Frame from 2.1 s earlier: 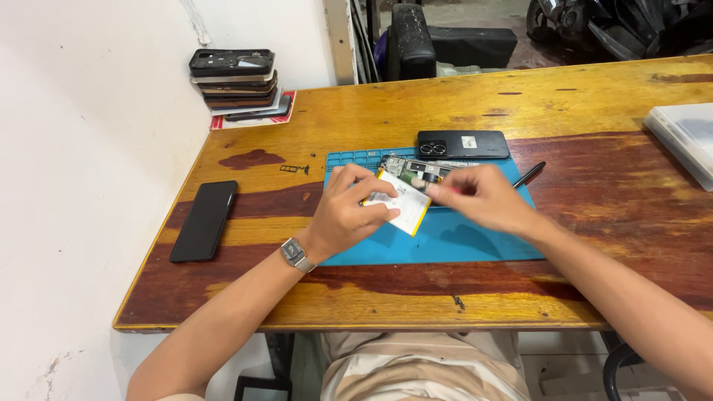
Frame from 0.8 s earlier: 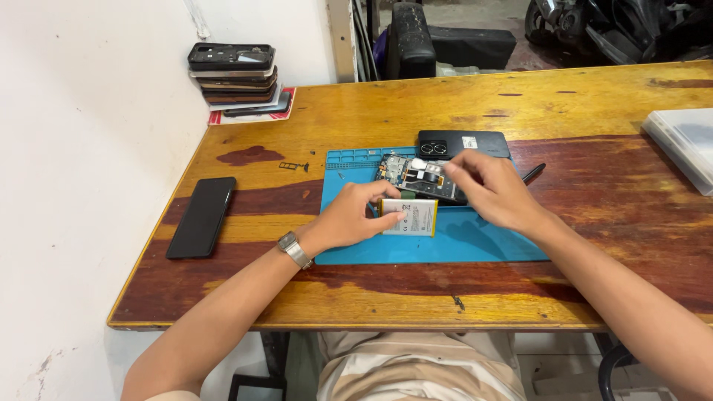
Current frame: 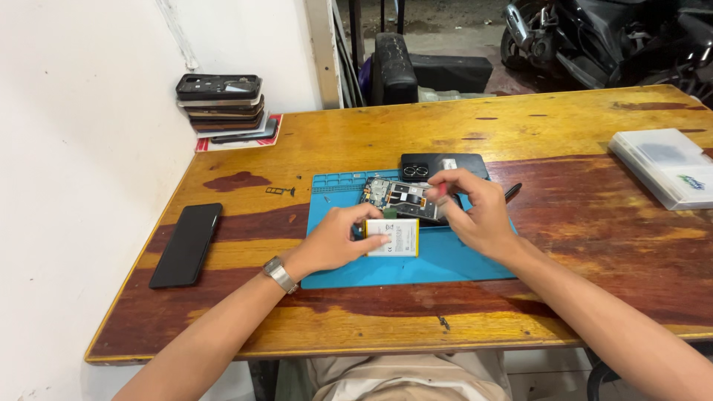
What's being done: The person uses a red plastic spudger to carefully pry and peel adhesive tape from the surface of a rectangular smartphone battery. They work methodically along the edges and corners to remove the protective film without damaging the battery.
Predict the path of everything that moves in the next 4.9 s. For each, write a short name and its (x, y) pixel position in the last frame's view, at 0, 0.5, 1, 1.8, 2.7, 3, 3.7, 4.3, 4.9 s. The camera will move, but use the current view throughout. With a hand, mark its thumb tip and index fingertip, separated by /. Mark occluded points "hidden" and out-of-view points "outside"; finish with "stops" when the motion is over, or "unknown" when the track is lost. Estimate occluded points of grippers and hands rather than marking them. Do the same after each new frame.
white smartphone battery with yellow edges: (391, 237) (363, 220) (376, 225) stops
red spudger with metal tips: (441, 189) (458, 184) (443, 193) (437, 189) (421, 204) (417, 210) (417, 213) (412, 218) (412, 217)
left hand: (387, 241)/(381, 227) (364, 203)/(371, 203) (380, 219)/(382, 205) (386, 232)/(384, 208) (383, 232)/(382, 208) (385, 232)/(384, 205) (383, 237)/(381, 196) stops
right hand: (431, 193)/(431, 182) (451, 183)/(436, 196) (431, 198)/(422, 203) (428, 193)/(418, 196) (415, 212)/(408, 213) (410, 220)/(404, 220) (410, 223)/(404, 218) (405, 231)/(402, 225) (406, 229)/(402, 223)

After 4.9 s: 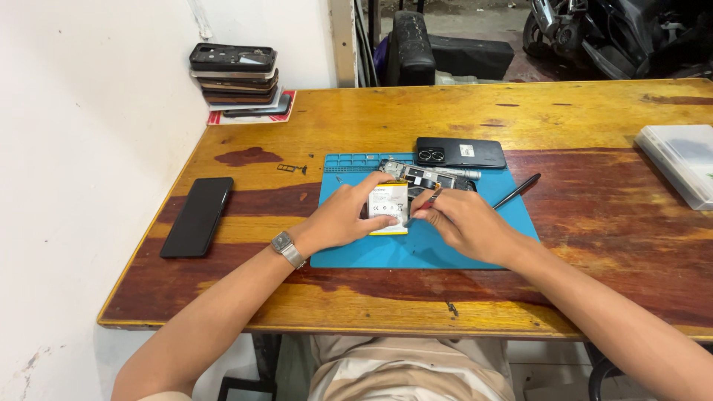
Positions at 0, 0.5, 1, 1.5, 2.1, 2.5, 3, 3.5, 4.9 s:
red spudger with metal tips: (427, 205) (427, 204) (439, 196) (439, 194) (440, 193) (448, 182) (453, 181) (460, 173) (448, 182)
right hand: (420, 216)/(417, 210) (421, 214)/(419, 209) (428, 203)/(428, 200) (429, 202)/(439, 205) (427, 201)/(432, 198) (436, 191)/(436, 185) (440, 187)/(439, 185) (449, 176)/(440, 175) (437, 188)/(431, 185)

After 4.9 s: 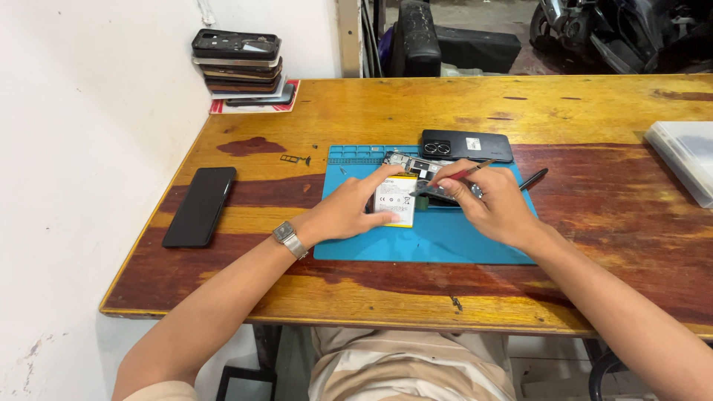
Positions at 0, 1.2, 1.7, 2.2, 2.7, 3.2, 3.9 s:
red spudger with metal tips: (455, 177) (450, 170) (442, 182) (448, 174) (447, 176) (446, 184) (443, 192)
left hand: (392, 221)/(401, 171) (397, 226)/(391, 181) (402, 227)/(397, 171) (396, 229)/(392, 178) stops
right hand: (443, 183)/(437, 179) (444, 174)/(440, 179) (436, 188)/(435, 188) (443, 177)/(442, 178) (443, 182)/(442, 180) (439, 192)/(437, 192) (434, 202)/(435, 196)

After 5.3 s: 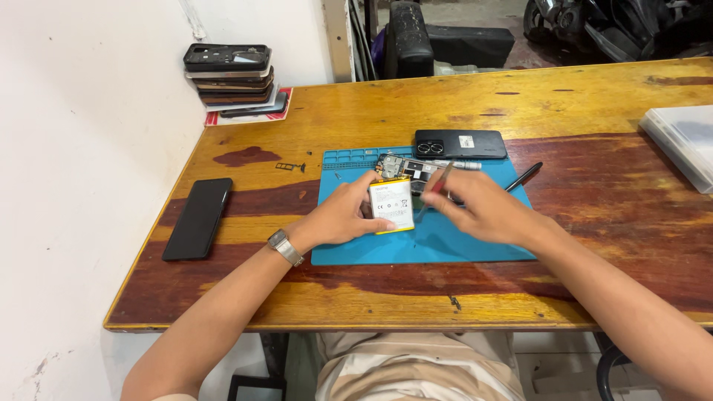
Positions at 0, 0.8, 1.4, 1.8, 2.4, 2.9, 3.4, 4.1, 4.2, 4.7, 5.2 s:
white smartphone battery with yellow edges: (391, 206) (391, 197) (393, 202) (393, 201) (393, 202) (393, 203) (393, 202) (393, 203) (392, 203) (382, 214) (378, 234)
red spudger with metal tips: (435, 190) (437, 177) (424, 195) (419, 198) (414, 198) (414, 202) (416, 196) (420, 190) (422, 188) (423, 198) (430, 206)
left hand: (392, 228)/(385, 187) (387, 199)/(388, 181) (383, 188)/(391, 184) (381, 181)/(385, 197) (380, 182)/(385, 196) (381, 181)/(385, 197) (372, 174)/(384, 196) (367, 172)/(386, 187) (371, 170)/(382, 200) (373, 194)/(359, 214) (362, 260)/(376, 210)

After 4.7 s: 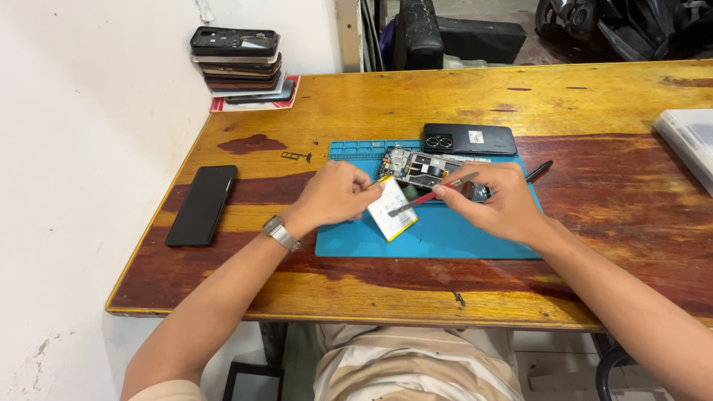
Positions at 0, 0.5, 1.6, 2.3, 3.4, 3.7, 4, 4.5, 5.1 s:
white smartphone battery with yellow edges: (390, 208) (386, 229) (391, 221) (393, 220) (393, 222) (392, 222) (382, 225) (394, 233) (401, 232)
red spudger with metal tips: (433, 194) (440, 202) (431, 194) (445, 178) (449, 173) (447, 173) (443, 189) stops
left hand: (381, 188)/(367, 208) (369, 254)/(385, 204) (366, 246)/(368, 207) (369, 245)/(377, 198) (391, 242)/(383, 174) (394, 251)/(389, 177) (363, 251)/(400, 181) (378, 262)/(413, 194) (390, 264)/(412, 231)
right hand: (440, 192)/(444, 190) (444, 194)/(444, 198) (437, 182)/(440, 189) (458, 163)/(454, 171) (457, 162)/(457, 165) (456, 164)/(456, 168) (450, 168)/(449, 181) stops

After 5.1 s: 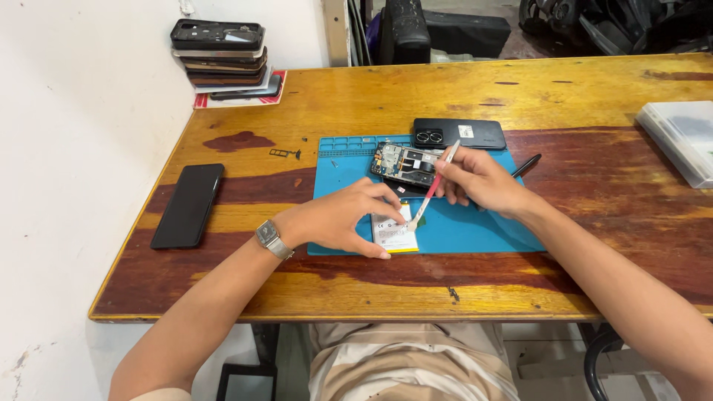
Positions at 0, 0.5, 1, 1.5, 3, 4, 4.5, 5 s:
red spudger with metal tips: (433, 185) (436, 188) (434, 188) (433, 192) (429, 199) (435, 190) (428, 197) (432, 195)
left hand: (383, 260)/(404, 226) (382, 260)/(405, 236) (382, 259)/(409, 237) (379, 258)/(405, 235) (370, 267)/(398, 212) (383, 262)/(382, 209) stops
right hand: (439, 162)/(437, 177) (438, 166)/(440, 183) (435, 170)/(433, 184) (434, 170)/(432, 182) (430, 179)/(433, 191) (438, 172)/(443, 190) (428, 181)/(434, 197) (431, 181)/(440, 197)

